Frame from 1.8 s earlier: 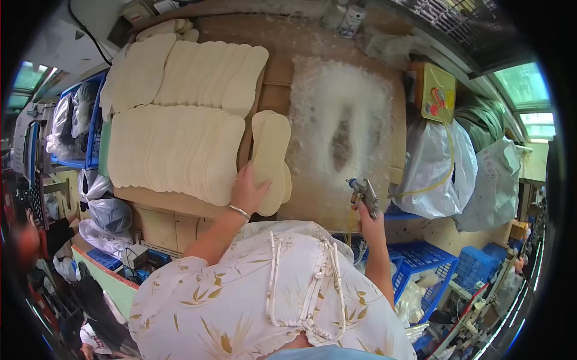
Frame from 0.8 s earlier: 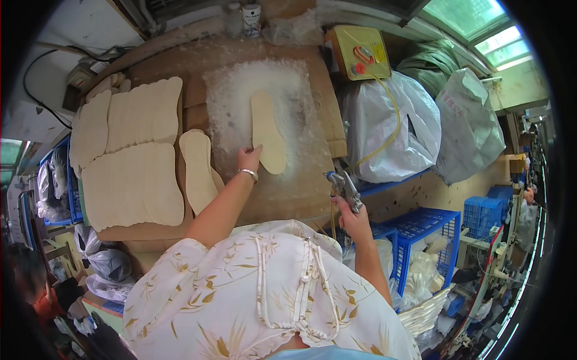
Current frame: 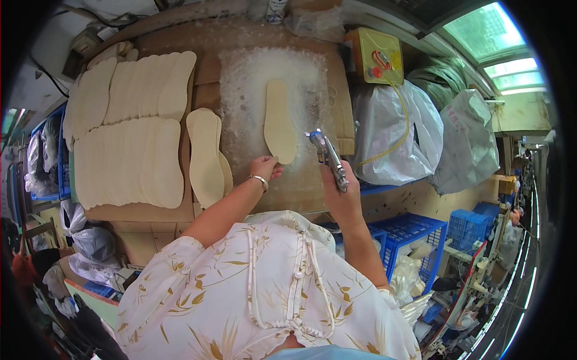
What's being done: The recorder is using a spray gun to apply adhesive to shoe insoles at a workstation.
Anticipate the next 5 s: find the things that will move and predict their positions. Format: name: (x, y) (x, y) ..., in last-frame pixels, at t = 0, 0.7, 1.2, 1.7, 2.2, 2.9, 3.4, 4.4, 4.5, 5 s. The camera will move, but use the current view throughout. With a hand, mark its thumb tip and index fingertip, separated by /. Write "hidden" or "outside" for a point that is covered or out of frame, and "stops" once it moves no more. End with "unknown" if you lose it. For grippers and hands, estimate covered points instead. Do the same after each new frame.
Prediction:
metal spray gun with blue nozzle: (328, 157) (326, 166) (328, 168) (332, 167) (329, 168) (331, 176) (326, 186) (332, 200) (328, 205) (332, 209)
right hand: (322, 169)/(329, 169) (322, 177)/(328, 176) (323, 180)/(328, 175) (326, 179)/(331, 177) (324, 179)/(329, 178) (324, 189)/(330, 186) (322, 201)/(327, 196) (327, 214)/(333, 209) (326, 217)/(332, 211) (326, 222)/(332, 217)

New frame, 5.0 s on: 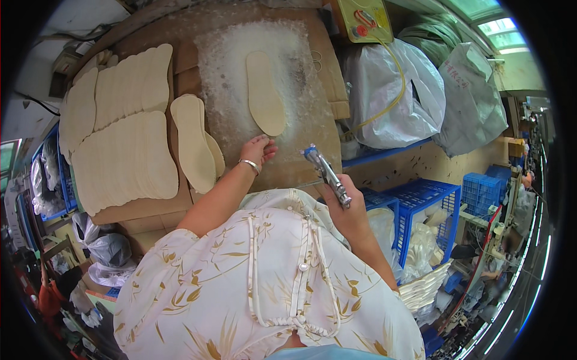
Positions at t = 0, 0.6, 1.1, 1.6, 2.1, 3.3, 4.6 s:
metal spray gun with blue nozzle: (327, 175) (324, 183) (327, 187) (332, 183) (328, 170) (282, 143) (300, 148)
cream shoe insole: (264, 94) (264, 94) (264, 94) (264, 94) (266, 93) (89, 90) (89, 97)
left hand: (266, 139)/(267, 136) (265, 144)/(265, 137) (265, 146)/(265, 137) (265, 144)/(265, 137) (265, 134)/(268, 133) (90, 117)/(91, 116) (199, 155)/(186, 143)
right hand: (321, 190)/(328, 184) (320, 199)/(327, 193) (326, 200)/(332, 195) (326, 197)/(333, 193) (328, 184)/(333, 176) (283, 156)/(290, 160) (302, 162)/(302, 153)

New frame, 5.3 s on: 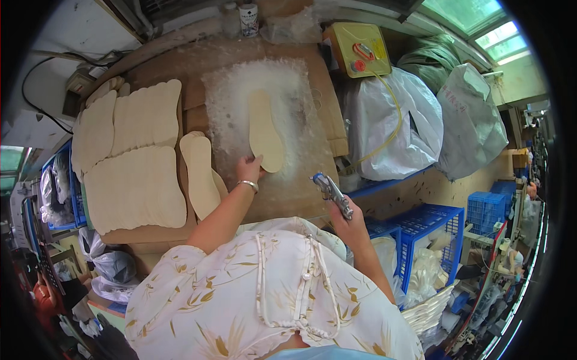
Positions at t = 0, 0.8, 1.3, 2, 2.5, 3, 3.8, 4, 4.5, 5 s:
metal spray gun with blue nozzle: (333, 193) (309, 165) (311, 170) (313, 171) (310, 169) (303, 163) (299, 176) (304, 172) (307, 177) (304, 188)
left hand: (260, 156)/(256, 156) (269, 166)/(270, 169) stops
right hand: (330, 205)/(330, 199) (304, 176)/(312, 173) (307, 181)/(313, 178) (307, 185)/(314, 182) (304, 182)/(311, 179) (298, 175)/(305, 173) (297, 186)/(305, 182) (299, 183)/(306, 180) (301, 191)/(308, 186) (304, 199)/(311, 195)

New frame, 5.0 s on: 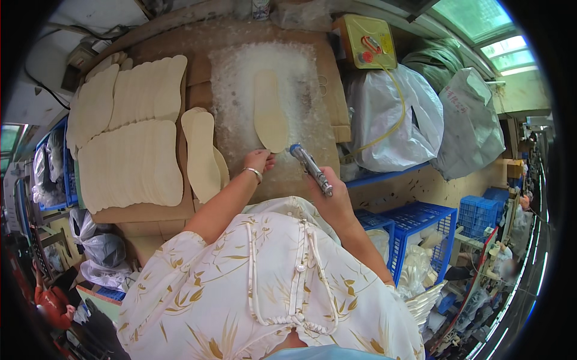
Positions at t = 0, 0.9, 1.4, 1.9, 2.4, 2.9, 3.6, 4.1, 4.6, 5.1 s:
metal spray gun with blue nozzle: (310, 167) (316, 179) (319, 183) (324, 184) (317, 193) (326, 192) (328, 176) (331, 175) (294, 165) (283, 165)
cream shoe insole: (269, 112) (269, 111) (269, 111) (269, 111) (269, 111) (269, 111) (269, 111) (255, 101) (121, 79) (108, 97)
left hand: (269, 150)/(270, 152) (268, 150)/(270, 151) (270, 155)/(270, 150) (271, 157)/(269, 151) (268, 163)/(266, 152) (267, 165)/(266, 153) (267, 148)/(267, 148) (237, 123)/(239, 121) (112, 111)/(113, 108) (104, 125)/(105, 124)
right hand: (309, 179)/(316, 175) (315, 190)/(321, 186) (316, 195)/(323, 191) (319, 198)/(327, 195) (316, 203)/(323, 199) (321, 205)/(328, 201) (325, 189)/(329, 180) (327, 186)/(327, 184) (293, 175)/(296, 175) (281, 176)/(286, 174)

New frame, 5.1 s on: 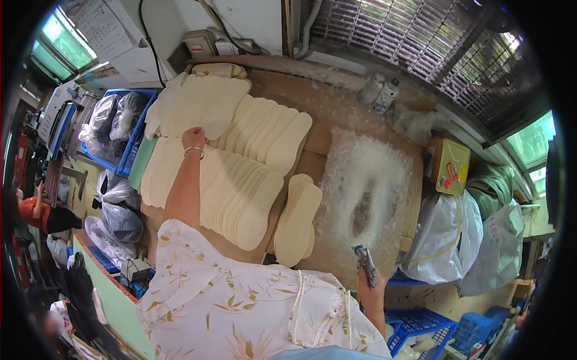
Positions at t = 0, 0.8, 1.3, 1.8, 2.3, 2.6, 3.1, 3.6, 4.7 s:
metal spray gun with blue nozzle: (366, 264) (372, 268) (381, 272) (391, 286) (396, 270) (398, 264) (403, 259) (399, 262) (397, 266)
cream shoe insole: (298, 222) (300, 225) (318, 227) (359, 211) stops
left hand: (204, 130)/(204, 128) (292, 242)/(278, 220) (305, 227)/(302, 216) (345, 215)/(342, 213) (344, 235)/(343, 236) stops
right hand: (362, 272)/(364, 271) (367, 277)/(368, 274) (377, 280)/(378, 276) (386, 294)/(386, 290) (391, 278)/(393, 272) (393, 271)/(396, 267) (396, 267)/(397, 267) (393, 269)/(395, 269) (392, 272)/(394, 272)

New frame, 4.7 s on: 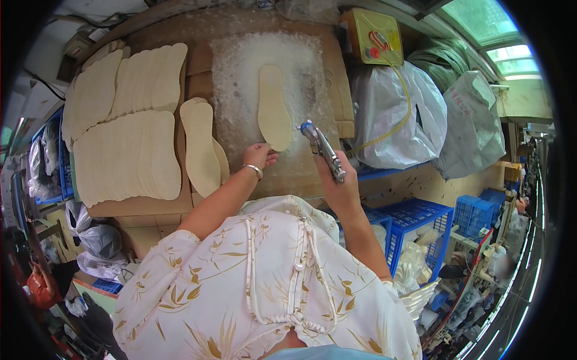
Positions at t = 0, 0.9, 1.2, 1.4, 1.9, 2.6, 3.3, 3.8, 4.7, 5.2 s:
metal spray gun with blue nozzle: (323, 150) (321, 162) (321, 169) (327, 168) (326, 175) (328, 186) (320, 198) (329, 197) (328, 194) (328, 189)
left hand: (269, 145)/(270, 147) (269, 145)/(270, 148) (269, 146)/(270, 148) (269, 146)/(270, 148) (268, 146)/(270, 148) (266, 153)/(267, 146) (265, 155)/(267, 146) (265, 156)/(267, 147) (267, 149)/(269, 148) (266, 147)/(269, 149)
right hand: (318, 159)/(325, 159) (320, 171)/(325, 168) (319, 180)/(326, 176) (324, 180)/(328, 176) (320, 190)/(327, 185) (322, 200)/(329, 195) (319, 209)/(326, 205) (320, 210)/(328, 207) (324, 205)/(331, 201) (325, 202)/(329, 191)

